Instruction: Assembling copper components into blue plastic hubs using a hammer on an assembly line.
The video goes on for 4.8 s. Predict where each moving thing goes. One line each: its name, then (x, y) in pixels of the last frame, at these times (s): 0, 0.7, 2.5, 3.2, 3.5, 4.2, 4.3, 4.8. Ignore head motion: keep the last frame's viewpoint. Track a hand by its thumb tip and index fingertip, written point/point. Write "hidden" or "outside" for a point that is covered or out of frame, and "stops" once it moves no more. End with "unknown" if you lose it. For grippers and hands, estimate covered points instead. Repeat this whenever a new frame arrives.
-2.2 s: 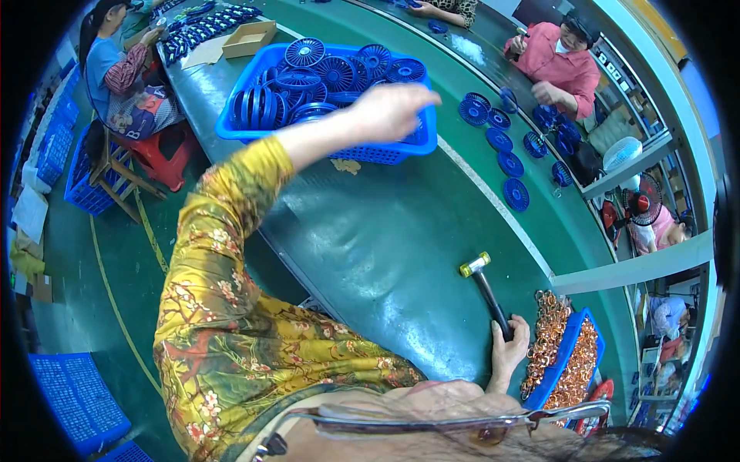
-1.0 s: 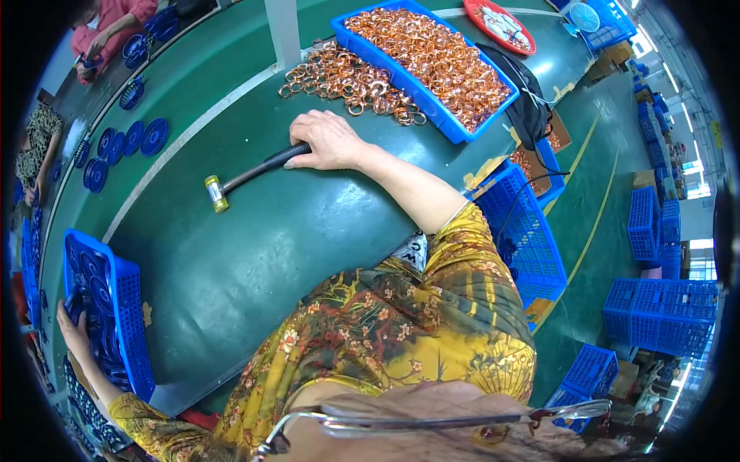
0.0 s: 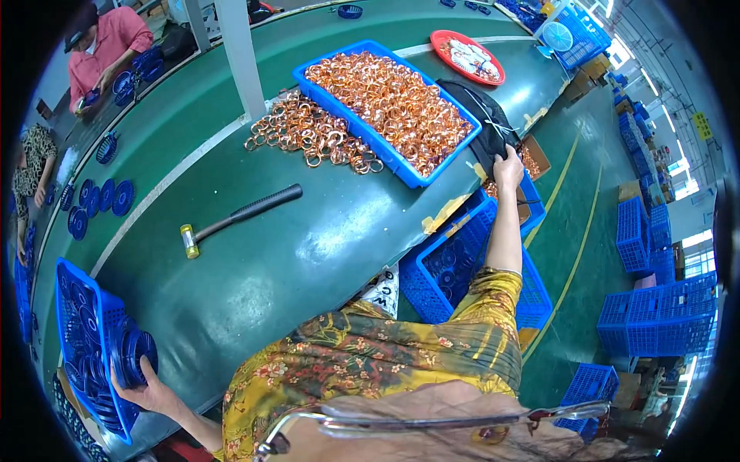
round blue plastic grille: (133, 356) (131, 325) (190, 323) (203, 334) (218, 342) (212, 329) stops
round blue plastic grille: hidden hidden (132, 305) (132, 305) (132, 305) (132, 305) (135, 297) (146, 297)
left hand: (137, 359)/(111, 366) (156, 326)/(124, 332) (190, 308)/(197, 293) (213, 314)/(211, 291) (235, 322)/(227, 295) (174, 281)/(152, 278) (137, 281)/(125, 296) (152, 299)/(131, 291)
right hand: (496, 154)/(507, 143) (461, 80)/(462, 69) (231, 308)/(227, 305) (233, 319)/(217, 302) (253, 321)/(229, 311) (315, 155)/(324, 156) (315, 159)/(323, 159) (303, 180)/(308, 176)

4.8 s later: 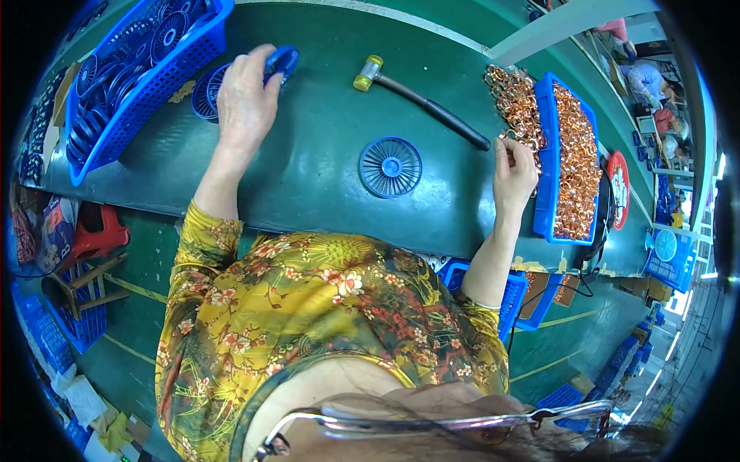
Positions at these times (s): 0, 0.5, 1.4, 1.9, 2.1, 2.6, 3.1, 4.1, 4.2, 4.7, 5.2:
round blue plastic grille: (277, 65) (374, 124) (374, 153) (370, 131) (362, 138) (353, 135) stops
round blue plastic grille: (241, 91) (241, 91) (241, 91) (241, 91) (241, 91) (247, 91) (290, 104) (360, 131) (359, 135) (365, 188) (316, 120)
copper ring: (508, 136) (399, 145) hidden hidden hidden hidden hidden hidden hidden hidden hidden
copper ring: hidden hidden hidden hidden hidden (500, 127) (472, 131) (372, 140) (376, 141) hidden hidden
left hand: (277, 73)/(269, 46) (354, 104)/(360, 109) (379, 152)/(385, 125) (362, 153)/(375, 125) (369, 169)/(379, 132) (257, 100)/(232, 58) (298, 109)/(284, 103) (361, 127)/(359, 108) (362, 127)/(360, 108) (374, 178)/(380, 149) (328, 139)/(322, 102)
right hand: (496, 143)/(501, 145) (396, 159)/(406, 153) (384, 166)/(385, 139) (496, 123)/(504, 118) (505, 135)/(510, 140) (493, 124)/(496, 128) (478, 147)/(471, 136) (367, 155)/(375, 145) (367, 153)/(380, 136) (378, 199)/(375, 169) (508, 114)/(512, 121)

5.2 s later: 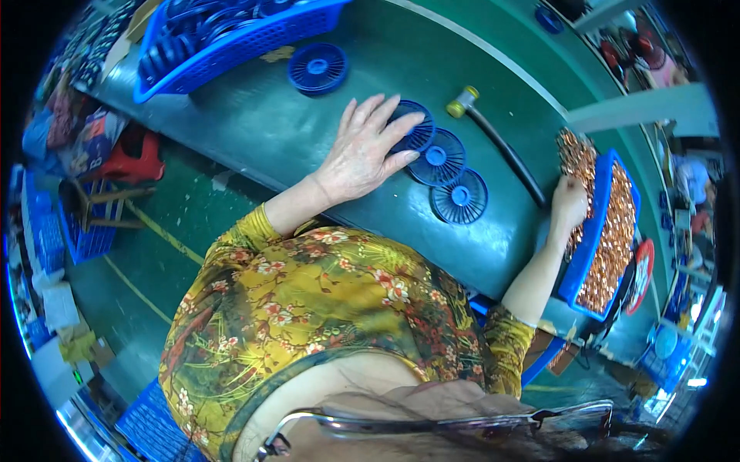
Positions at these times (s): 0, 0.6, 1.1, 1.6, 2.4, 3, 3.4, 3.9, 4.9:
round blue plastic grille: (317, 67) (313, 56) (442, 147) (447, 157) (510, 225) stops
round blue plastic grille: hidden (315, 68) (315, 68) (315, 68) (315, 68) (315, 68) (306, 56) (441, 148) (444, 179)
copper ring: hidden (516, 169) (454, 165) (448, 163) hidden hidden hidden hidden hidden
copper ring: hidden hidden hidden hidden hidden hidden (544, 173) (458, 170) (448, 188)
left hand: (407, 148)/(413, 112) (315, 66)/(307, 54) (420, 126)/(434, 129) (429, 161)/(437, 138) (484, 232)/(511, 211) (486, 228)/(518, 211) (307, 71)/(300, 51) (419, 119)/(437, 130) (447, 182)/(454, 145)
right hand: (565, 174)/(566, 182) (506, 174)/(515, 172) (443, 177)/(457, 175) (440, 172)/(455, 162) (537, 190)/(542, 169) (564, 186)/(567, 188) (536, 181)/(543, 179) (445, 181)/(462, 183) (454, 190)/(452, 166)

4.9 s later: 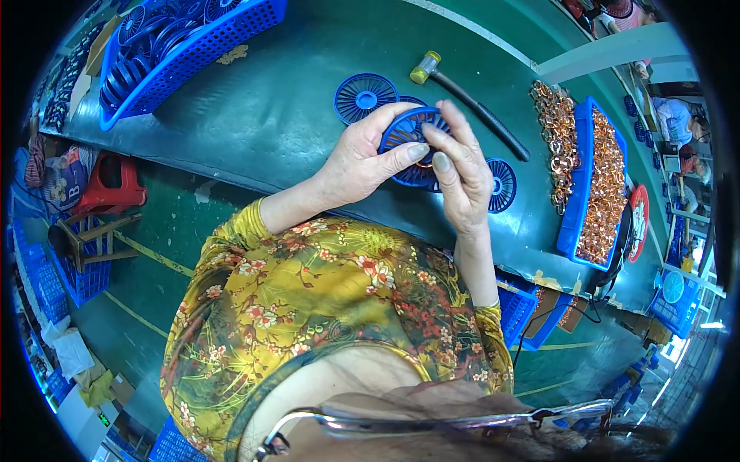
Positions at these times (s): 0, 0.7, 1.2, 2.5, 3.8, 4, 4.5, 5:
hammer with yellow head: (472, 103) (472, 103) (464, 96) (526, 230) (460, 212) (463, 198) (511, 165) (403, 199)
round blue plastic grille: (440, 163) (440, 163) (440, 163) (440, 163) (446, 166) (443, 169) (460, 154) (460, 154)
round blue plastic grille: (410, 124) (410, 124) (410, 124) (410, 124) (410, 124) (410, 124) (392, 136) (431, 105)
round blue plastic grille: (365, 99) (365, 99) (365, 99) (365, 99) (365, 99) (365, 99) (365, 99) (329, 90)
round blue plastic grille: (416, 146) (425, 141) (300, 66) (283, 75) stops
left hand: (422, 150)/(424, 112) (421, 159)/(423, 118) (311, 80)/(304, 58) (481, 208)/(514, 157) (430, 192)/(462, 112) (432, 193)/(460, 107) (389, 154)/(408, 75) (333, 119)/(345, 43)
right hand: (430, 158)/(424, 133) (432, 149)/(441, 120) (484, 120)/(495, 109) (518, 266)/(530, 247) (473, 249)/(481, 224) (475, 237)/(485, 212) (499, 218)/(510, 191) (436, 223)/(436, 198)

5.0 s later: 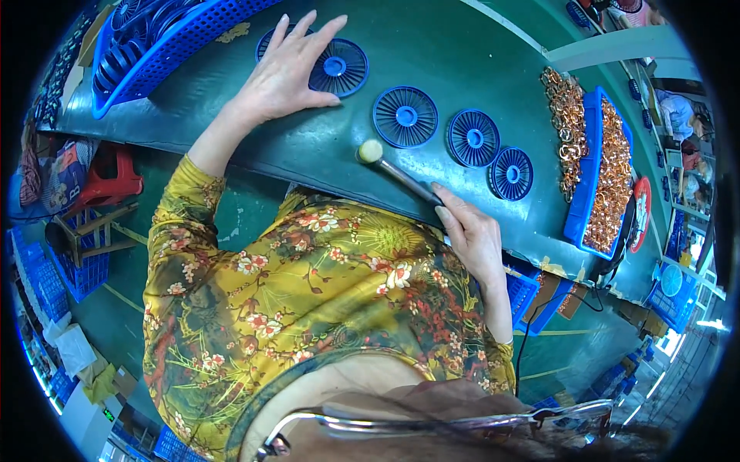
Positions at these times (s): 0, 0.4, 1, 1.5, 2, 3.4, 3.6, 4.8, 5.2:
hammer with yellow head: (410, 182) (405, 122) (422, 116) (428, 99) (440, 112) (459, 65) (469, 92) (480, 85) (480, 85)
round blue plastic grille: (335, 67) (371, 99) (393, 73) (393, 73) (396, 76) outside stops
round blue plastic grille: (275, 49) (275, 49) (319, 78) (331, 87) (306, 78) (306, 78) (491, 5) outside outside
stack of blue plastic grilles: hidden hidden hidden hidden hidden hidden hidden (170, 22) (186, 16)
left hand: (336, 99)/(351, 20) (364, 131)/(374, 46) (327, 105)/(313, 27) (342, 116)/(324, 37) (394, 109)/(404, 28) (410, 8)/outside (458, 43)/(478, 25) (172, 42)/(169, 2) (178, 35)/outside
right hand: (444, 207)/(444, 182) (438, 168)/(441, 136) (447, 164)/(449, 138) (453, 147)/(453, 123) (462, 155)/(466, 135) (471, 85)/(492, 85) (500, 107)/(513, 105) (535, 90)/(535, 91) (536, 90)/(534, 90)

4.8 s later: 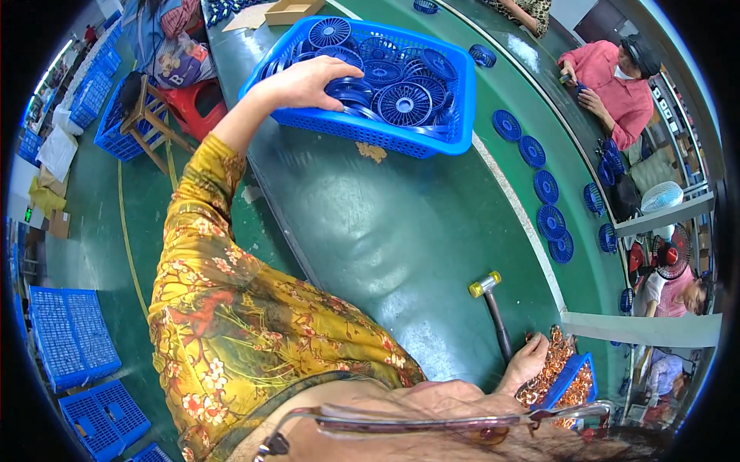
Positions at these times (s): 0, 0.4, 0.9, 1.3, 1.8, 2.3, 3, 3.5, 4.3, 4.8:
round blue plastic grille: hidden hidden (374, 107) (373, 94) (394, 215) (410, 215) (446, 329) (445, 320) (426, 354) (448, 356)
stack of blue plastic grilles: (350, 92) (362, 101) (375, 105) (371, 75) (408, 214) (414, 223) stops
copper ring: hidden hidden hidden (531, 338) (536, 338) (504, 357) (445, 350) (437, 335) hidden hidden
left hand: (338, 108)/(362, 72) (345, 107)/(385, 83) (360, 118)/(381, 91) (376, 99)/(375, 57) (411, 223)/(426, 170) (397, 258)/(412, 234) (452, 306)/(436, 313) (448, 328)/(458, 312) (430, 365)/(453, 343) (425, 367)/(461, 364)
right hand: (538, 335)/(538, 335) (538, 336)/(538, 334) (538, 336)/(537, 335) (538, 337)/(540, 335) (533, 332)/(536, 342) (500, 360)/(503, 361) (432, 352)/(442, 360) (432, 337)/(441, 338) (431, 364)/(445, 350) (522, 388)/(519, 392)

